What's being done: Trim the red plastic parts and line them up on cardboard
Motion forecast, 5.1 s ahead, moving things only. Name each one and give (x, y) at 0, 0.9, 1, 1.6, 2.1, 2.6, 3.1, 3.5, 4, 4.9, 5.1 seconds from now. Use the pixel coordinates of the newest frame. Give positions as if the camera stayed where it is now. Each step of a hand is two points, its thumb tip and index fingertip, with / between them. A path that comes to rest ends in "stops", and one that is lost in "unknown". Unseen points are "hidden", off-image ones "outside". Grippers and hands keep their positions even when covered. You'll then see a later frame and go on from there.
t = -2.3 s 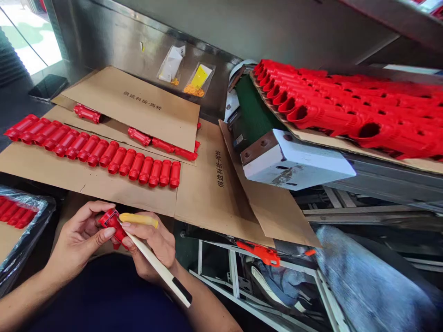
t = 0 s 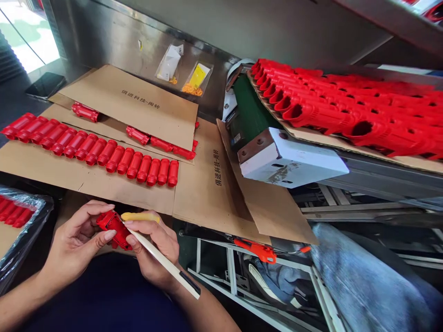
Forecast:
red plastic part: (115, 230) (114, 225) (114, 226) (115, 220) (111, 230) (114, 231) (114, 228) stops
long trimming knife: (163, 261) (179, 235) (178, 232) (214, 243) (170, 261) (167, 263) (165, 258) (169, 247) (167, 258) (164, 250) (166, 231)
left hand: (115, 228)/(114, 210) (105, 219)/(104, 202) (105, 219)/(106, 201) (106, 213)/(106, 196) (106, 218)/(113, 201) stops
right hand: (128, 237)/(124, 227) (158, 236)/(152, 227) (160, 239)/(154, 228) (176, 234)/(170, 226) (130, 241)/(123, 232) (129, 243)/(122, 232) (131, 241)/(127, 228) (134, 238)/(131, 226) (131, 243)/(125, 231) (131, 235)/(128, 223) (139, 230)/(135, 220)

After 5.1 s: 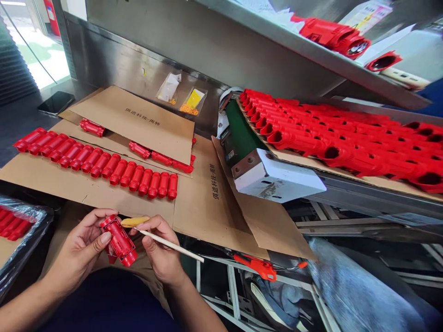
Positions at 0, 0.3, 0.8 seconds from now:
long trimming knife: (168, 243) (168, 233) (220, 223)
left hand: (112, 231)/(115, 215) (112, 227)/(117, 213) (83, 305)/(111, 258)
right hand: (142, 242)/(137, 232) (160, 242)/(152, 237) (199, 210)/(194, 207)

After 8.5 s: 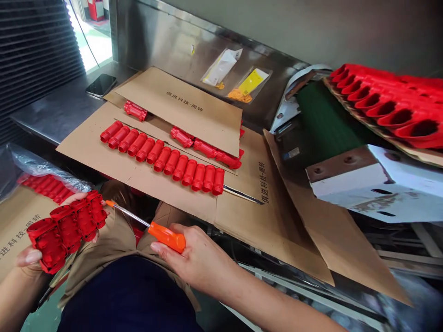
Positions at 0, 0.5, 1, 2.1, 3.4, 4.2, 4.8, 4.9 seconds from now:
orange air blow gun: (165, 236) (152, 259) (153, 254) (154, 231) (156, 232) stops
bunch of red plastic parts: hidden hidden (59, 218) (51, 222) (66, 213) (51, 213) (55, 211) (59, 207)
right hand: (151, 243)/(166, 253) (138, 267)/(155, 270) (140, 263)/(155, 264) (143, 233)/(155, 251) (146, 233)/(155, 245) stops

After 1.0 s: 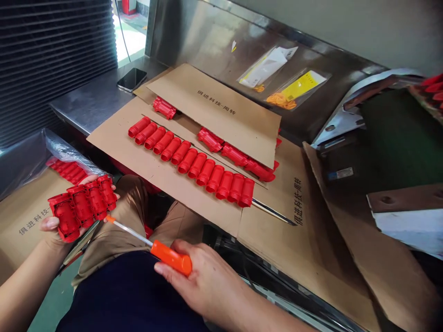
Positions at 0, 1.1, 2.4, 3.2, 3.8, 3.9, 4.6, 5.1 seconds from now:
orange air blow gun: (170, 257) (167, 232) stops
bunch of red plastic parts: (84, 206) (69, 205) (83, 200) (73, 198) (76, 196) (79, 193) (83, 199) (73, 190)
left hand: (52, 223)/(94, 170) (76, 201)/(69, 189) (102, 197)/(100, 190) (83, 204)/(79, 187) (86, 198)/(81, 183) (89, 194)/(84, 183) (98, 199)/(95, 191) (53, 191)/(45, 189)
right hand: (157, 264)/(170, 268) (156, 233)/(165, 252) (158, 232)/(165, 246) (159, 232)/(165, 245) stops

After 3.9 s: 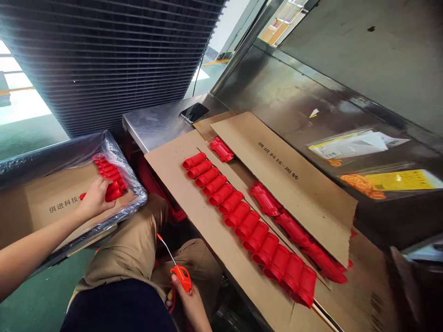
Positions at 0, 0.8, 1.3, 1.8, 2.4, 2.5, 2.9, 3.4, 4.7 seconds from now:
orange air blow gun: (181, 278) (183, 279) (182, 276) (181, 278) (183, 277) (181, 274) (179, 271) (189, 285) (219, 283)
bunch of red plastic parts: (109, 193) (107, 198) (101, 186) (111, 183) (111, 183) (111, 183) (111, 183) (111, 183) hidden
left hand: (118, 199)/(118, 186) (121, 204)/(121, 195) (86, 181)/(81, 176) (98, 167)/(92, 166) (217, 182)/(199, 157) (214, 182)/(200, 157) (199, 179)/(202, 156) (204, 181)/(204, 155) unknown
right hand: (173, 273)/(172, 288) (174, 273)/(172, 285) (174, 271)/(174, 287) (173, 273)/(171, 283) (176, 275)/(170, 272) (175, 273)/(169, 270) (173, 269)/(168, 267) (179, 286)/(176, 289) (206, 281)/(216, 298)

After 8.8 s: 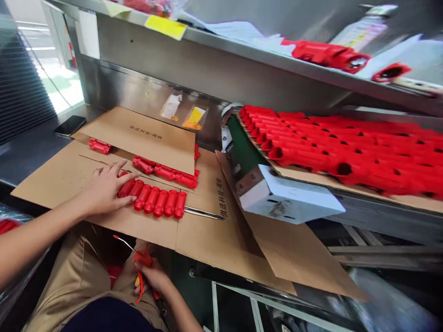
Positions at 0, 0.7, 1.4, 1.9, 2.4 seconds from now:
left hand: (133, 194)/(136, 174) (131, 192)/(115, 164) (118, 181)/(118, 165) (126, 205)/(140, 180) (121, 211)/(135, 185)

